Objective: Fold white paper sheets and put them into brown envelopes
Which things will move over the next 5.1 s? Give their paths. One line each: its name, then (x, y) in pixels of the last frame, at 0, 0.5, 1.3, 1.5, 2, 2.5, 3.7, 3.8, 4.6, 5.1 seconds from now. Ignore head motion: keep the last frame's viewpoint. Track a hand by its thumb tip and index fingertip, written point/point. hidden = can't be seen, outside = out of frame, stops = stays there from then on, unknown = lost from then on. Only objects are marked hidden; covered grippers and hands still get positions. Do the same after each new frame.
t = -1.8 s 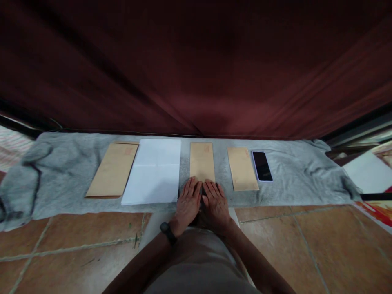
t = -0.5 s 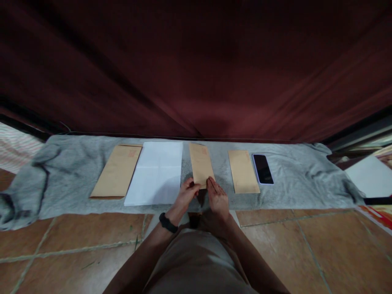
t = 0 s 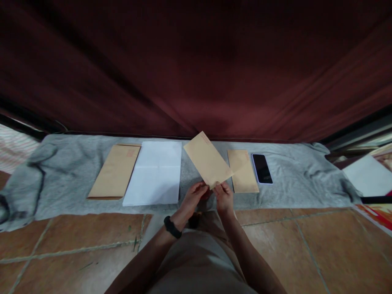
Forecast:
brown envelope: (207, 159) (205, 164) (205, 167) (205, 167) (205, 167) (205, 167) (203, 168) (204, 171) stops
left hand: (209, 187)/(209, 187) (207, 190)/(203, 192) (194, 188)/(194, 183) (193, 188)/(194, 185) (204, 203)/(205, 190) (199, 203)/(199, 191) (202, 183)/(201, 181) (205, 187)/(203, 186) (209, 210)/(209, 195) (207, 209)/(210, 193)
right hand: (217, 183)/(215, 182) (214, 186)/(212, 187) (218, 193)/(216, 186) (206, 201)/(201, 189) (208, 203)/(205, 189) (218, 200)/(215, 188) (216, 187)/(210, 180) (214, 191)/(207, 183) (201, 189)/(195, 181) (208, 162)/(204, 154)

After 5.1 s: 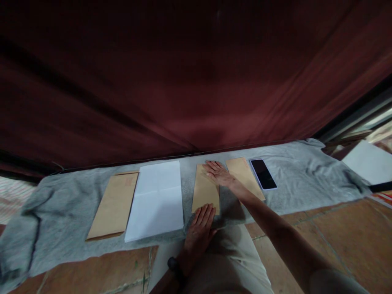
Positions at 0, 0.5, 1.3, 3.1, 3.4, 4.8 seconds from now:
left hand: (216, 228)/(216, 210) (216, 228)/(215, 210) (198, 207)/(194, 194) (213, 189)/(216, 177) (203, 176)/(202, 167) (215, 211)/(212, 205)
right hand: (208, 177)/(204, 169) (204, 192)/(198, 184) (209, 224)/(202, 210) (218, 208)/(218, 212) (219, 208)/(218, 213) (217, 222)/(214, 208)

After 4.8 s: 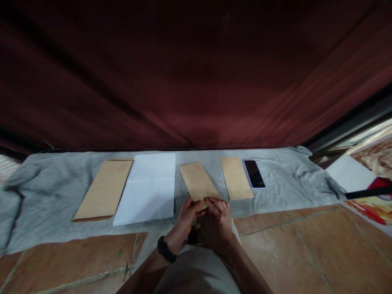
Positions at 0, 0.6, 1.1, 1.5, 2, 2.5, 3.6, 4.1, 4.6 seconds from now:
brown envelope: (200, 183) (197, 178) (202, 177) (202, 178) (202, 178) (203, 178) (202, 177) (204, 177) (207, 173)
left hand: (205, 202)/(203, 197) (198, 201)/(195, 195) (196, 200)/(194, 197) (200, 210)/(203, 200) (201, 217)/(207, 201) (200, 216)/(198, 199) (198, 196)/(194, 190) (202, 198)/(199, 196) (203, 200)/(200, 195)
right hand: (207, 213)/(205, 200) (213, 198)/(211, 195) (209, 198)/(212, 199) (210, 198)/(211, 196) (207, 213)/(202, 200) (211, 213)/(207, 200) (213, 200)/(214, 189) (214, 198)/(215, 190) (216, 199)/(213, 202)

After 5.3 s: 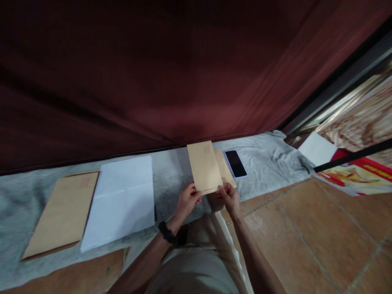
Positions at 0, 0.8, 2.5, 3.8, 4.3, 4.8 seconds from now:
brown envelope: (205, 167) (217, 168) (185, 177) (214, 164) (219, 169) (218, 169)
left hand: (203, 193)/(201, 188) (219, 189)/(212, 186) (185, 202)/(185, 188) (200, 207)/(197, 192) (213, 202)/(211, 186) (216, 202)/(215, 186)
right hand: (220, 186)/(219, 188) (233, 182)/(233, 183) unknown

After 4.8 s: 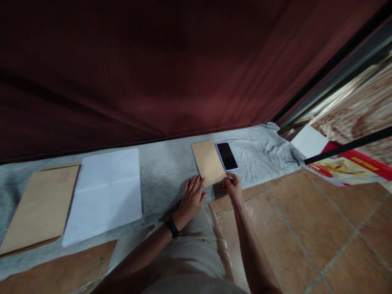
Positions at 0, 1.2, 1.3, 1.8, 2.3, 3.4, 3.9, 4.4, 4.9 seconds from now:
white paper sheet: (106, 191) (106, 191) (106, 191) (106, 191) (106, 191) (109, 196) (110, 200) (164, 179) (167, 176)
left hand: (205, 194)/(205, 179) (207, 197)/(208, 184) (207, 197)/(208, 184) (166, 206)/(162, 191) (138, 218)/(124, 204) (139, 218)/(135, 207) (129, 230)/(145, 214) (159, 213)/(163, 204) (167, 211)/(168, 199)
right hand: (225, 178)/(227, 175) (225, 179)/(224, 175) (225, 179)/(224, 175) (213, 190)/(214, 182) (178, 202)/(169, 196) (164, 197)/(160, 197) (147, 201)/(147, 204) (185, 190)/(187, 194) (188, 182)/(189, 182)

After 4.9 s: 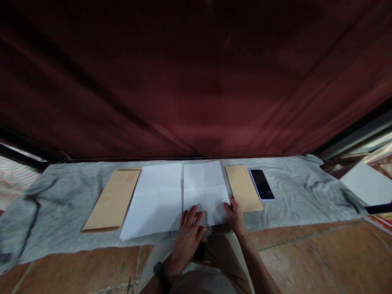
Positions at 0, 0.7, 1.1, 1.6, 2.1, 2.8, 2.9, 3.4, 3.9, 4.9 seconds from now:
left hand: (202, 227)/(204, 214) (197, 225)/(200, 214) (203, 204)/(203, 193) (207, 190)/(203, 179) (202, 189)/(196, 180) (199, 195)/(194, 184) (199, 196)/(194, 185) (207, 200)/(209, 188) (200, 186)/(194, 175) (208, 223)/(205, 204)
right hand: (224, 202)/(224, 202) (226, 213)/(225, 202) (213, 203)/(212, 191) (213, 202)/(212, 191) (210, 187)/(212, 178) (210, 189)/(211, 179) (210, 188)/(212, 179) (211, 201)/(209, 189) (212, 200)/(211, 189) (213, 206)/(214, 193)

